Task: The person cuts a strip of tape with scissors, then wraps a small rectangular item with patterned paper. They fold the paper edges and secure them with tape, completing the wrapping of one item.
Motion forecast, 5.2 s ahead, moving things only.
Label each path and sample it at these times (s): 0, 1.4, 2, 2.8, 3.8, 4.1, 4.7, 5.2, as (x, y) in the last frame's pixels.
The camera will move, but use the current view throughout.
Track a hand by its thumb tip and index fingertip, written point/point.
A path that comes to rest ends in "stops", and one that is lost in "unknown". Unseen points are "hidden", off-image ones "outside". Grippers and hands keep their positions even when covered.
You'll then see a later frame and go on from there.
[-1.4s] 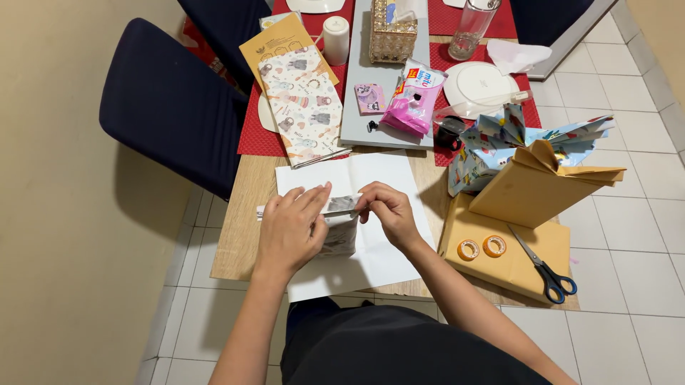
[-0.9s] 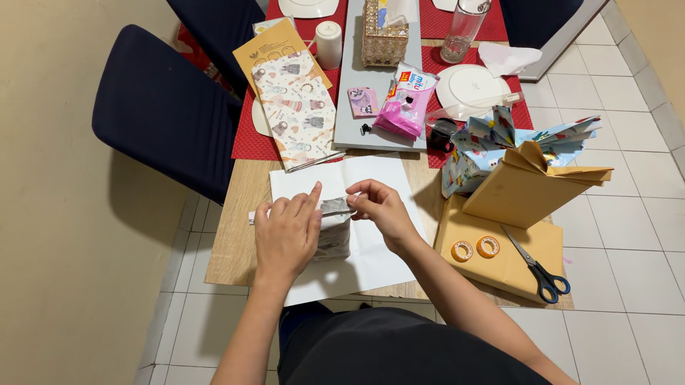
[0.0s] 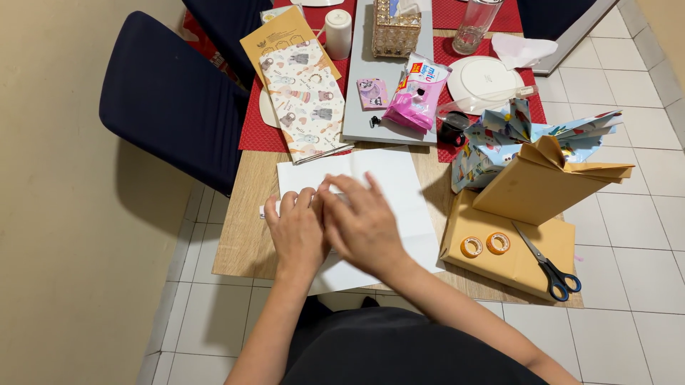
small box wrapped in patterned paper: (321, 219) (318, 223) (306, 234) (322, 245) (322, 245) (317, 236) (331, 230) (333, 229)
white sheet of paper: (359, 221) (359, 221) (351, 217) (344, 210) stops
left hand: (326, 204)/(325, 185) (307, 206)/(307, 198) (307, 254)/(298, 211) (317, 273)/(317, 234) (314, 237)/(324, 229) (313, 237)/(333, 227) stops
right hand: (333, 221)/(328, 191) (308, 248)/(314, 200) (333, 237)/(312, 217) (347, 255)/(325, 247) (349, 249)/(325, 238) (358, 255)/(335, 220) (493, 283)/(492, 281) (483, 315)/(477, 317)

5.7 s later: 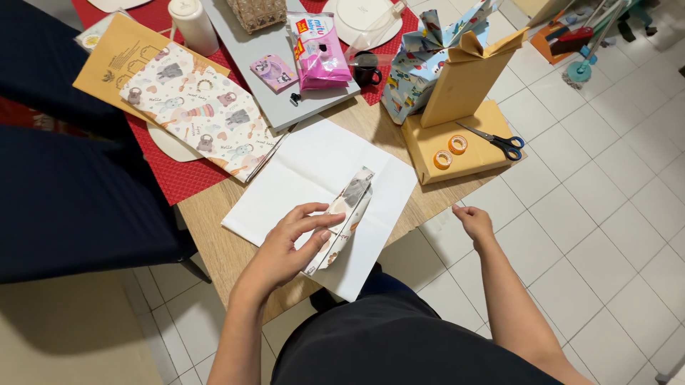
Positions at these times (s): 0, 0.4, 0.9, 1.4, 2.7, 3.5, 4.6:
small box wrapped in patterned paper: (341, 221) (347, 222) (353, 227) (347, 227) (351, 223) (356, 222) (351, 221)
strip of clear tape: (455, 207) (462, 172) (357, 226) (360, 230) (353, 232) (351, 233) (345, 232)
left hand: (330, 234)/(342, 218) (333, 246)/(347, 230) (350, 250)/(321, 235) (349, 251)/(330, 221) (343, 246)/(339, 237) (335, 241)/(336, 229) (322, 237)/(327, 229)
right hand: (452, 205)/(455, 215) (466, 172)/(461, 173) (363, 225)/(361, 227) (364, 227)/(373, 237) (357, 229)/(371, 241) (359, 241)/(374, 248) (356, 242)/(363, 244)

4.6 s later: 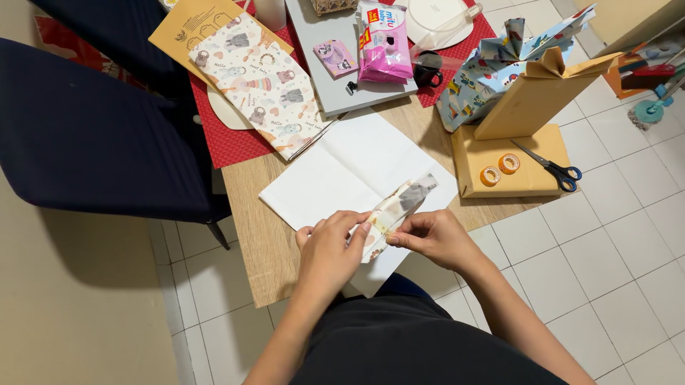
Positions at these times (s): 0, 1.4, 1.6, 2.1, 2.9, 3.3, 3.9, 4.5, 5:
small box wrapped in patterned paper: (392, 217) (361, 214) (367, 212) (375, 208) (375, 215) (377, 221) (378, 222) (376, 221) (375, 214)
strip of clear tape: (381, 227) (355, 217) (360, 214) hidden hidden hidden hidden hidden hidden
strip of clear tape: hidden hidden hidden (468, 238) (388, 222) (377, 210) (382, 206) (378, 201) (380, 199)
left hand: (364, 225)/(368, 220) (359, 238)/(346, 201) (357, 241)/(343, 196) (359, 233)/(368, 197) (375, 236)/(378, 203) (362, 216)/(378, 202) (365, 214)/(377, 204) stops
right hand: (392, 239)/(396, 242) (492, 235)/(499, 231) (488, 239)/(491, 239) (469, 238)/(464, 245) (389, 229)/(394, 226) (383, 212)/(392, 209) (386, 208)/(396, 210) (384, 209)/(395, 210) (382, 208)/(405, 203)

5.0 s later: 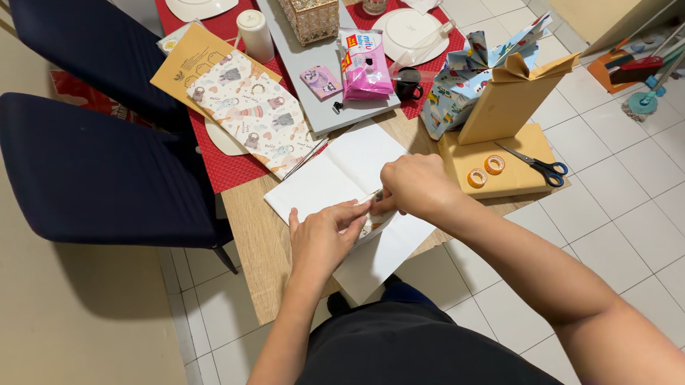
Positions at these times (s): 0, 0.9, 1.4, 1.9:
small box wrapped in patterned paper: (370, 219) (375, 218) (380, 217) (384, 217)
left hand: (362, 218)/(370, 209) (353, 218)/(369, 208) (379, 212)/(400, 187) (396, 248)/(404, 196)
right hand: (376, 213)/(399, 206) (442, 255)/(454, 257) (477, 250)/(478, 246) (459, 239)/(459, 251)

